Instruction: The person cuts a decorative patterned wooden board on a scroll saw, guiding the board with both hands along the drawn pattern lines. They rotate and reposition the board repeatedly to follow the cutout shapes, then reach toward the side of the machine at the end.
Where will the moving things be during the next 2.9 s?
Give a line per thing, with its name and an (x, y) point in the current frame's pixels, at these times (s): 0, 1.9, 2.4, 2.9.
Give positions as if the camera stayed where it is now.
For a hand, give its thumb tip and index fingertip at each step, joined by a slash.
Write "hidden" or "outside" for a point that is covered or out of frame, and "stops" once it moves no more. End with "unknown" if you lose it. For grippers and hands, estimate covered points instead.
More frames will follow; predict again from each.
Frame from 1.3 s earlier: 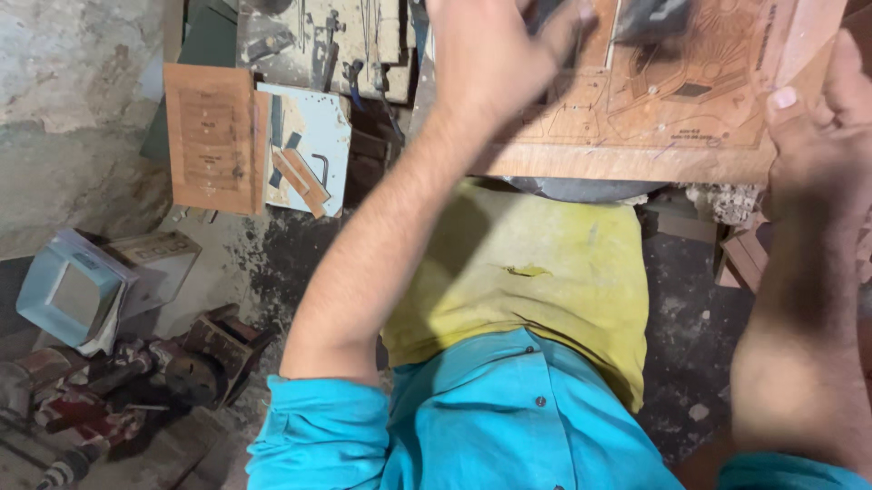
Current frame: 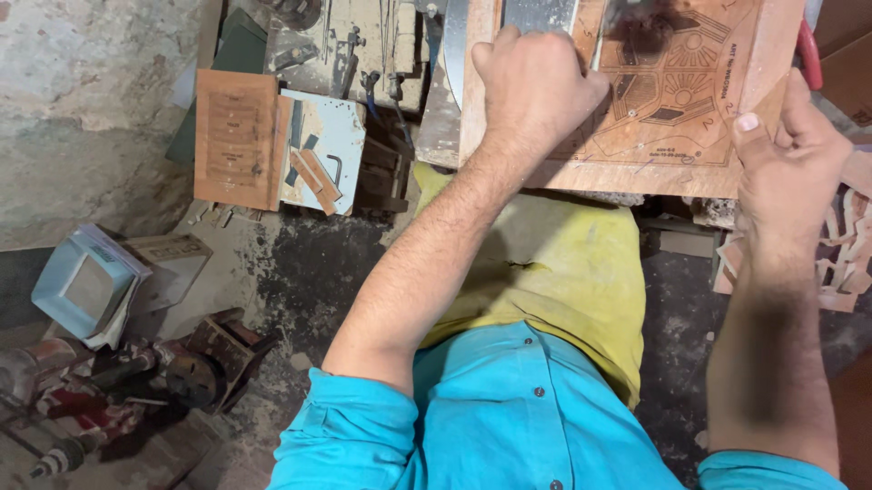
patterned wooden board with cutout: (629, 68) hidden hidden (607, 106)
small wooden strip: (587, 34) (310, 155) (297, 164) (316, 152)
left hand: (589, 76)/(562, 81) (322, 172)/(324, 184) (302, 167)/(297, 175) (353, 159)/(341, 153)

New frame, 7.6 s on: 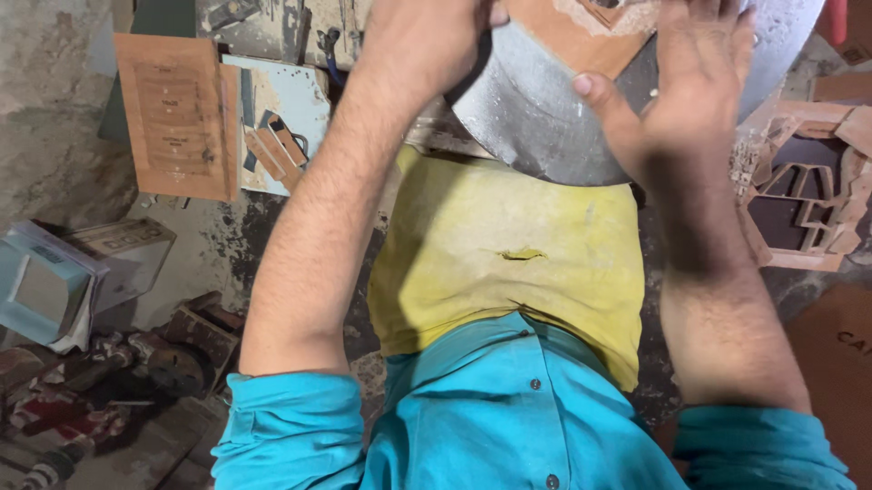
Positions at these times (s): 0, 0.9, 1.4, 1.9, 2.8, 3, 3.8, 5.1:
patterned wooden board with cutout: (593, 24) (493, 12) (494, 12) (502, 20) (493, 10) (488, 11) (472, 84) (514, 139)
left hand: (495, 15)/(483, 6) (513, 86)/(515, 7) (518, 79)/(522, 1) (530, 70)/outside outside outside (401, 211)/(403, 189) (505, 280)/(509, 302)
right hand: (584, 96)/outside (622, 96)/(662, 14) (631, 95)/(664, 17) (648, 86)/(685, 17) (640, 75)/(675, 15) (643, 74)/(675, 16) (656, 78)/(665, 20) (679, 38)/(668, 24)

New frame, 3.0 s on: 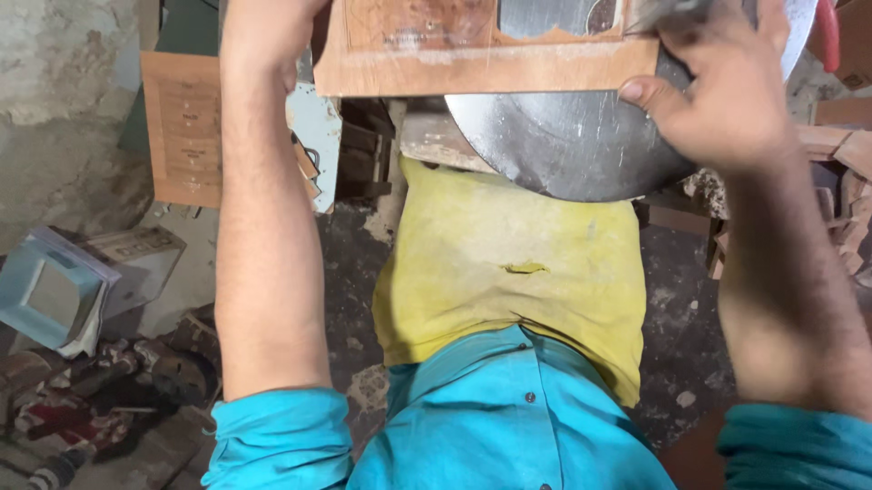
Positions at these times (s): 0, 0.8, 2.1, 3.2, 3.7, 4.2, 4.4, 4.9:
patterned wooden board with cutout: (488, 34) (472, 102) (513, 154) (512, 153) (512, 151) (462, 90) (475, 53) (572, 47)
left hand: outside (404, 223)/(407, 202) (506, 291)/(510, 313) (504, 286)/(509, 301) (503, 287)/(509, 302) (362, 181)/(371, 190) (357, 110)/(323, 102) (525, 72)/(499, 26)
right hand: (636, 93)/(665, 39) (647, 96)/(655, 42) (670, 59)/(659, 46) (675, 61)/(662, 51) (673, 62)/(664, 49) (610, 103)/(642, 49) (577, 132)/(635, 61) (530, 168)/(606, 87)

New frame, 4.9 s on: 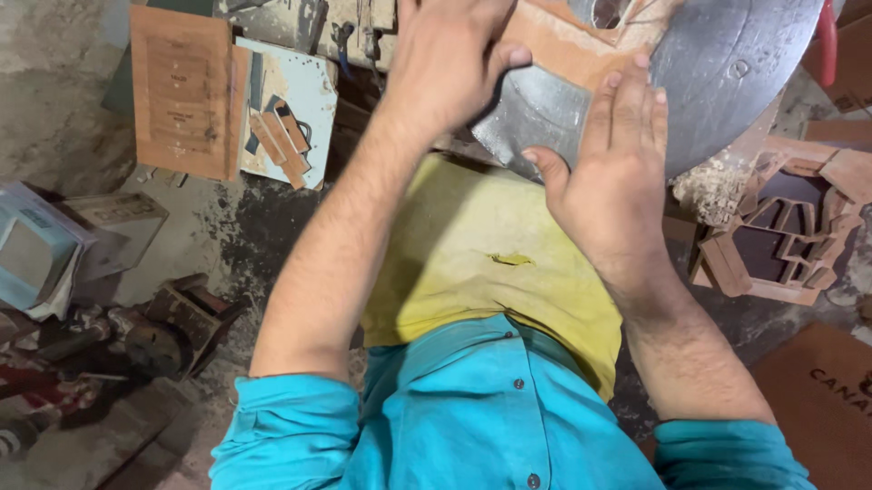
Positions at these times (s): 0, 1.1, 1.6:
patterned wooden board with cutout: (579, 30) (657, 12) (675, 42)
left hand: (528, 54)/(504, 3) (508, 42)/outside (541, 106)/(488, 24)
right hand: (526, 157)/(611, 76) outside (631, 170)/(705, 115)

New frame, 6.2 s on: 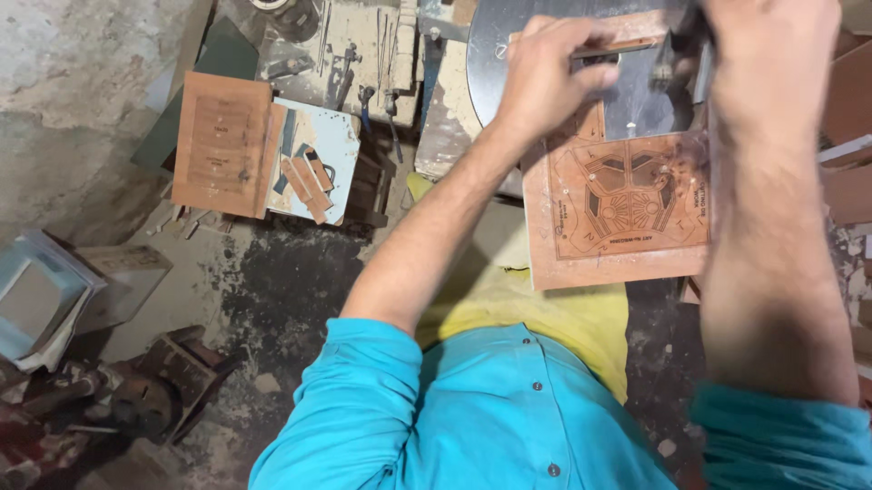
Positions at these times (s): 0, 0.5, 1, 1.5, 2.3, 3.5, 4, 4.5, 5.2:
patterned wooden board with cutout: (627, 150) (630, 150) (633, 151) (708, 138) (704, 144) (673, 146) (681, 152) (676, 148) (653, 148)
left hand: (612, 70)/(604, 36) (534, 118)/(511, 66) (542, 112)/(520, 60) (586, 31)/(640, 36) (608, 25)/(649, 42) (575, 50)/(545, 28) (659, 62)/(654, 9) (660, 32)/(646, 10) (655, 31)/(658, 1)

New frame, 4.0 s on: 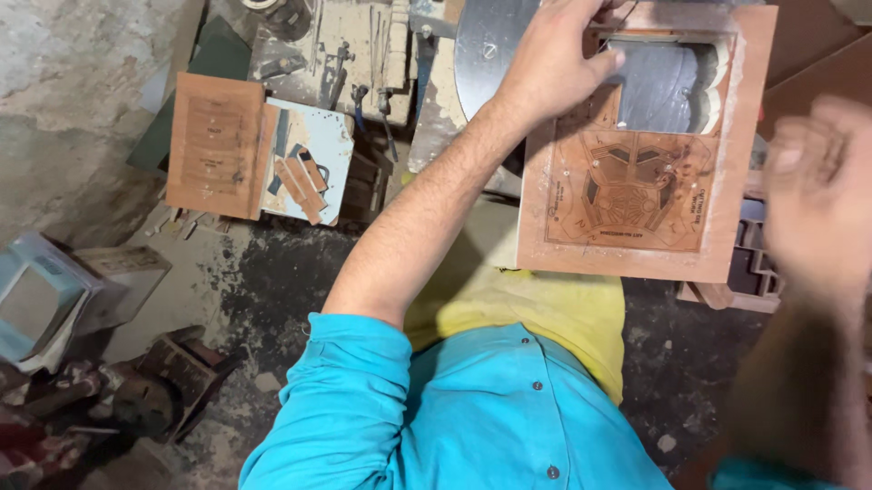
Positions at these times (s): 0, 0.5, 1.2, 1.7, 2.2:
patterned wooden board with cutout: (643, 142) (636, 138) (616, 138) (628, 147) (621, 144)
left hand: (619, 56)/(612, 6) (617, 27)/(603, 7) (614, 26)/outside (565, 48)/(580, 0) (549, 44)/(569, 2)
right hand: (794, 152)/(826, 119) (708, 13)/outside (623, 64)/(634, 48) unknown

